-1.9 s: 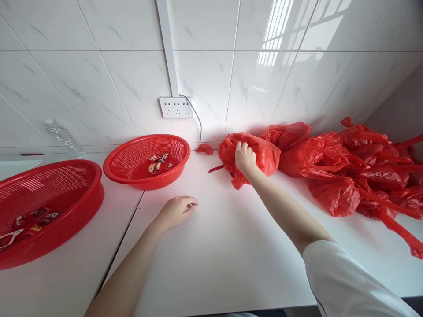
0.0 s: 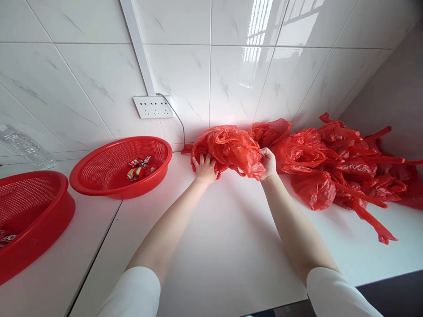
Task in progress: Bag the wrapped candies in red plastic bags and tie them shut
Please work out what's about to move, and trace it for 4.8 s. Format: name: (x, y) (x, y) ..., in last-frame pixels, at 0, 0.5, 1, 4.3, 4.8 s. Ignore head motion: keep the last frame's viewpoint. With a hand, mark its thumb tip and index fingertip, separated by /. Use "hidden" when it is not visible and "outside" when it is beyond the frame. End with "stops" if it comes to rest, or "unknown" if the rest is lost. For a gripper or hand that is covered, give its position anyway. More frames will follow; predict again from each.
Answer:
bundle of red plastic bags: (221, 150) (217, 159) stops
red plastic bag: hidden (210, 184) (217, 187) (191, 224) (190, 219)
red plastic bag: (246, 157) (237, 155) (279, 109) (244, 191) (244, 191)
left hand: (217, 172)/(217, 159) (195, 163)/(196, 156) (218, 204)/(215, 192) (187, 228)/(183, 234) (164, 221)/(170, 215)
right hand: (250, 148)/(241, 149) (245, 149)/(240, 147) (296, 134)/(288, 121) (197, 220)/(195, 219) (218, 219)/(217, 217)

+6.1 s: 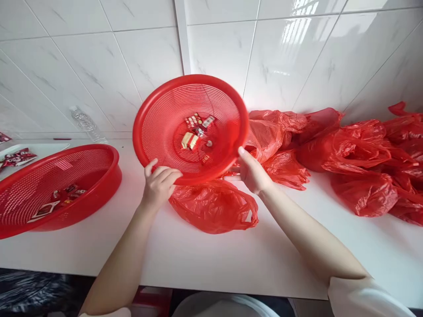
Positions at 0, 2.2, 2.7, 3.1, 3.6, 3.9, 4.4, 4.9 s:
red plastic colander basket: (191, 129) (239, 83) (88, 141) outside (25, 205) (41, 193) stops
red plastic colander basket: (58, 188) (65, 184) (129, 163) (171, 149) (169, 151) (179, 140) stops
red plastic bag: (213, 207) (213, 207) (213, 207) (213, 207) (213, 207) (213, 207) (203, 202) (207, 168)
bunch of wrapped candies: (197, 132) (201, 198) (201, 198) (201, 198) (201, 198) (201, 198) (201, 198) hidden
bunch of wrapped candies: (63, 198) (76, 193) (140, 166) (174, 151) stops
left hand: (170, 176)/(181, 176) (143, 168)/(131, 162) unknown
right hand: (235, 151)/(228, 148) (282, 133)/(277, 126) (212, 160)/(203, 160) (85, 212)/(88, 208) (90, 213)/(87, 206) (159, 238)/(159, 242) (234, 187)/(249, 198) (258, 133)/(254, 122)

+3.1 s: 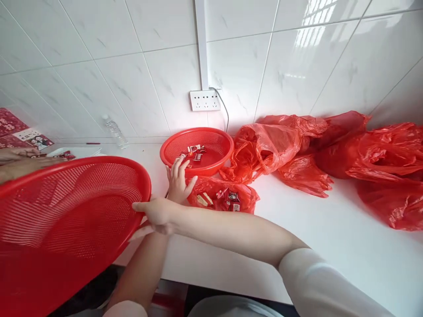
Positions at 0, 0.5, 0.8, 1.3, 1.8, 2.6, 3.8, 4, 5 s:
red plastic colander basket: (66, 229) (80, 195) (100, 184) stops
red plastic bag: (223, 197) (223, 197) (223, 197) (223, 200) (235, 163) (230, 174) (226, 189) (231, 188) (243, 194)
left hand: (196, 176)/(190, 161) (193, 175)/(192, 164) (193, 174)/(183, 184) (190, 185)/(184, 195) (186, 141)/(184, 137) unknown
right hand: (123, 204)/(124, 200) (124, 205)/(121, 199) (187, 230)/(186, 234) (253, 189)/(268, 200) (281, 135)/(276, 125) (291, 125)/(284, 119) (244, 178)/(244, 180) (243, 149)/(237, 153) (283, 181)/(273, 181)

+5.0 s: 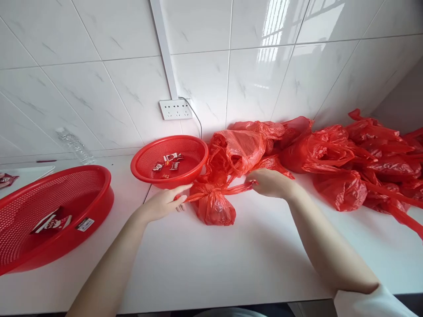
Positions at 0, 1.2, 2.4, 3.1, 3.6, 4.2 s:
red plastic bag: (274, 165) (274, 165) (219, 200) (211, 209) (210, 214) (207, 224)
left hand: (184, 196)/(190, 184) (184, 194)/(186, 197) unknown
right hand: (252, 186)/(244, 186) (355, 138)/(356, 143) (249, 176)/(247, 173) unknown

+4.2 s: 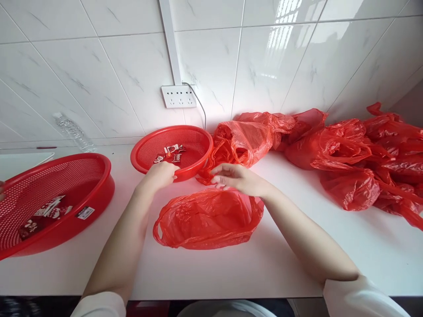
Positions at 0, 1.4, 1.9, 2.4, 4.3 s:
red plastic colander basket: (54, 203) (54, 203) (54, 203) (54, 203) (140, 164)
red plastic colander basket: (172, 152) (209, 104) (203, 103) (211, 122) outside
red plastic bag: (208, 218) hidden (205, 213) (214, 219) (216, 208)
bunch of wrapped candies: (171, 154) (221, 153) (214, 156) (229, 168) (203, 214)
bunch of wrapped candies: (46, 216) (46, 216) (46, 216) (46, 216) (151, 161)
right hand: (215, 179)/(212, 177) (249, 149)/(246, 145) (243, 154)/(239, 150) (260, 177)/(254, 173) (83, 257)/(57, 258)

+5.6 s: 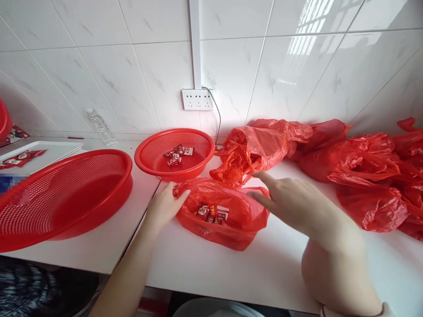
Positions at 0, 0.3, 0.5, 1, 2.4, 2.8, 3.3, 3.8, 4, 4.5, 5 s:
red plastic bag: (221, 214) (220, 213) (218, 201) (222, 184) (228, 188) (226, 193) (210, 196) (232, 197) (232, 198) (226, 188) (243, 201)
left hand: (188, 191)/(180, 189) (180, 191)/(173, 199) (168, 155)/(171, 154) (203, 152)/(202, 127) (225, 156)/(226, 159) (226, 153)/(228, 178) (217, 152)/(228, 160) (224, 153)/(230, 161) (234, 162)/(245, 163) (219, 161)/(215, 175) (214, 183)/(206, 189)
right hand: (251, 193)/(254, 182) (260, 194)/(249, 189) (265, 165)/(259, 161) (273, 143)/(270, 137) (270, 140)/(234, 146) (239, 161)/(228, 148) (241, 195)/(237, 194) (233, 168)/(219, 161) (237, 165)/(226, 161) (248, 172)/(242, 175) (263, 184)/(267, 184)

